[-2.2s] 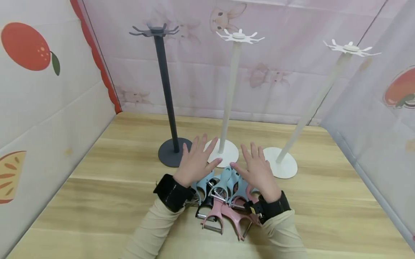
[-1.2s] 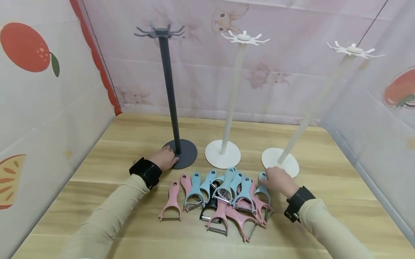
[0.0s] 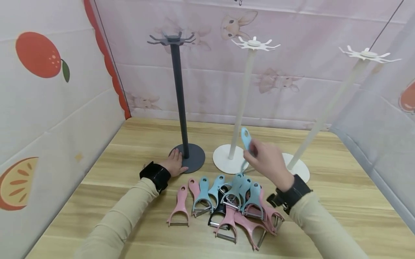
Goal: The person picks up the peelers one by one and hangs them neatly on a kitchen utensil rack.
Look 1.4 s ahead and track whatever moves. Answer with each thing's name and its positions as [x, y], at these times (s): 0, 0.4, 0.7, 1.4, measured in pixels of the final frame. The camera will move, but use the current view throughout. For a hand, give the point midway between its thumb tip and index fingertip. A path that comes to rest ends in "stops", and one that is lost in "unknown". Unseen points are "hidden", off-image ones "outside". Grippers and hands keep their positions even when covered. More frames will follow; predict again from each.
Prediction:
light blue peeler: [246, 147] [208, 104] [190, 74] [181, 65]
right hand: [246, 152] [208, 112] [189, 83] [180, 76]

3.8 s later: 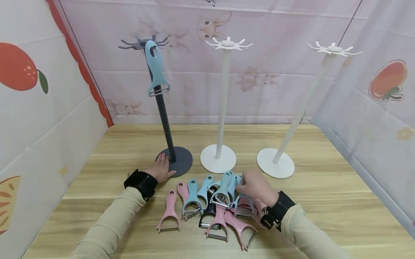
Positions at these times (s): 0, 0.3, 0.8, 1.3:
light blue peeler: [243, 194] [235, 172] [205, 117] [179, 64]
right hand: [239, 187] [229, 169] [204, 119] [180, 72]

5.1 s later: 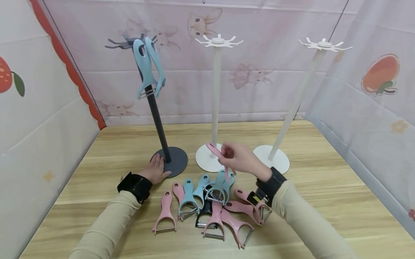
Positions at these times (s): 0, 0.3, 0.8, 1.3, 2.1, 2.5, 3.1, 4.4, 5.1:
pink peeler: [220, 158] [195, 115] [180, 70] [170, 53] [161, 64] stops
right hand: [217, 158] [194, 120] [178, 73] [167, 57] [162, 76] [167, 98] [204, 152] [216, 185] [219, 184]

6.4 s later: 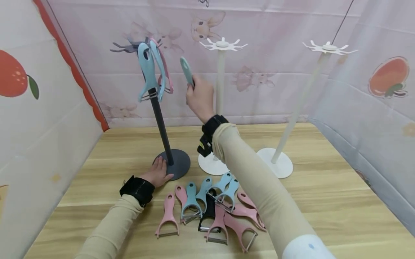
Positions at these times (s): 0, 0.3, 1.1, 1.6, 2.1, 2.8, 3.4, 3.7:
gray-teal peeler: [188, 73] [175, 55] [153, 49] [146, 42] [146, 42] hidden hidden hidden
right hand: [186, 85] [176, 66] [160, 62] [161, 76] [179, 112] [213, 163] [223, 182] [212, 178]

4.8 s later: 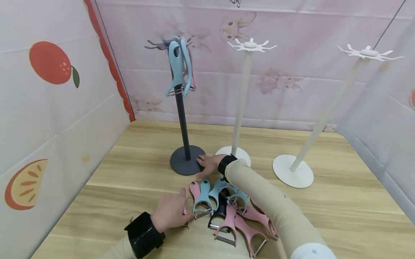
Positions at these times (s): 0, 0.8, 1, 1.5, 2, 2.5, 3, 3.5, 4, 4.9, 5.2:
pink peeler: hidden [163, 162] [156, 129] [151, 75] [165, 70] stops

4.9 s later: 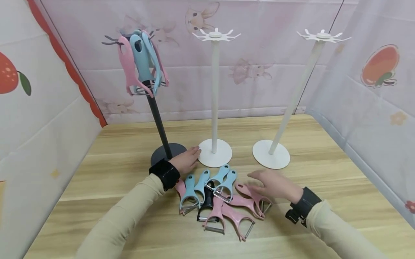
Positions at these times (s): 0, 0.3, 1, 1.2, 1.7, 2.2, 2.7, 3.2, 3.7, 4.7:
pink peeler: [253, 196] [251, 193] [252, 181] [248, 157] [226, 85] [217, 56] [203, 55] [205, 60] stops
right hand: [245, 181] [248, 196] [254, 187] [248, 160] [224, 90] [215, 63] [202, 61] [205, 70] [219, 106] [235, 195]

